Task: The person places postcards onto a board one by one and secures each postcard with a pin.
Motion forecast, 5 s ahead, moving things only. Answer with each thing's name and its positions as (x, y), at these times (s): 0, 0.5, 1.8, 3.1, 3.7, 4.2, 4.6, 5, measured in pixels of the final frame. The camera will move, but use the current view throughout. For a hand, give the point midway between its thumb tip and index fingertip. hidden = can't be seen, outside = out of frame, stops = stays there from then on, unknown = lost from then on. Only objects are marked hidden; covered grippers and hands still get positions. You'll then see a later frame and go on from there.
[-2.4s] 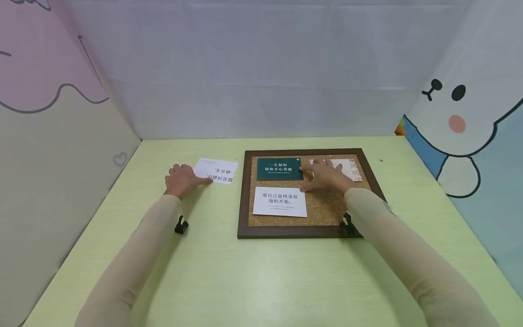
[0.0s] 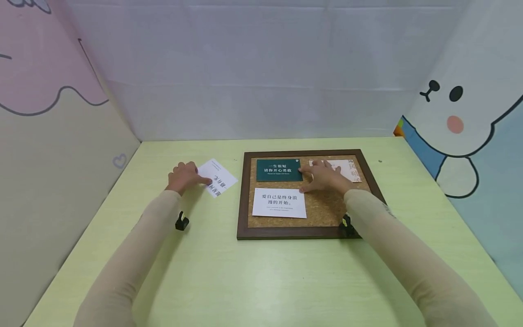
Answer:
left hand: (201, 179) (203, 182) (203, 183) (204, 181) (201, 187) (202, 184) (199, 183) (193, 188)

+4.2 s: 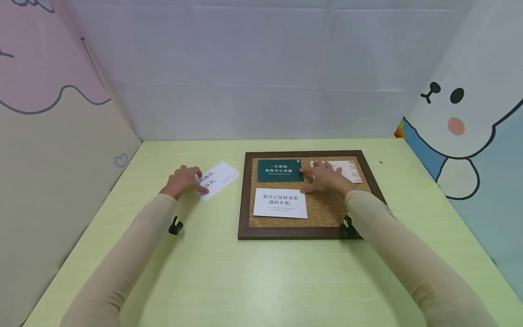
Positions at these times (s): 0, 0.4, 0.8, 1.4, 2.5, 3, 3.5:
left hand: (203, 184) (201, 183) (194, 188) (193, 187) (183, 173) (181, 170) unknown

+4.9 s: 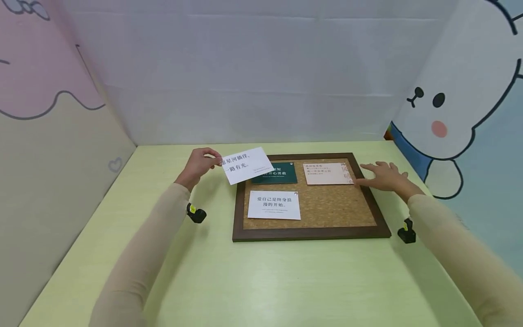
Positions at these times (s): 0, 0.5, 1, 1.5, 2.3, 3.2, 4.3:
white postcard with black Chinese text: (247, 164) (262, 168) (280, 175) (301, 186) (325, 203) (335, 204) (335, 201)
left hand: (219, 160) (234, 160) (253, 165) (273, 174) (299, 187) (307, 191) (312, 193)
right hand: (358, 174) (382, 176) (388, 180) (388, 183) (388, 188) (389, 189) (384, 185)

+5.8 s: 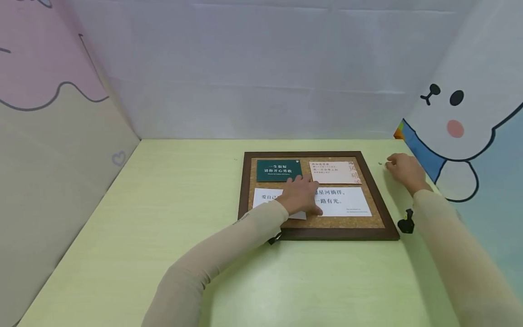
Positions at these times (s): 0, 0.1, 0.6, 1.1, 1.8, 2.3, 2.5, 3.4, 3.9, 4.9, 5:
small metal pin: (380, 163) (380, 163) (380, 163) (380, 165) (380, 166) (390, 177) (391, 181) stops
right hand: (388, 162) (386, 161) (382, 162) (381, 164) (382, 165) (390, 178) stops

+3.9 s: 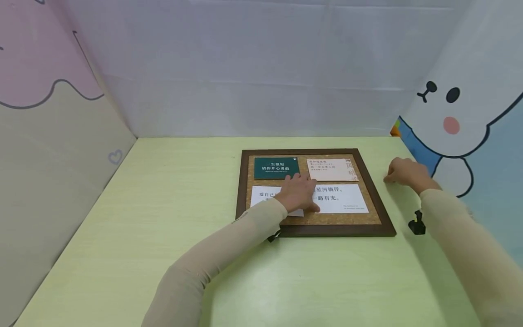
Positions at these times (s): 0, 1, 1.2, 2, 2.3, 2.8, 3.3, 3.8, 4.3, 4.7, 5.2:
small metal pin: (385, 180) (386, 181) (387, 181) (384, 171) (380, 173) (360, 181) (356, 185) stops
right hand: (387, 179) (387, 179) (387, 178) (382, 171) (376, 173) (361, 180) (357, 184) stops

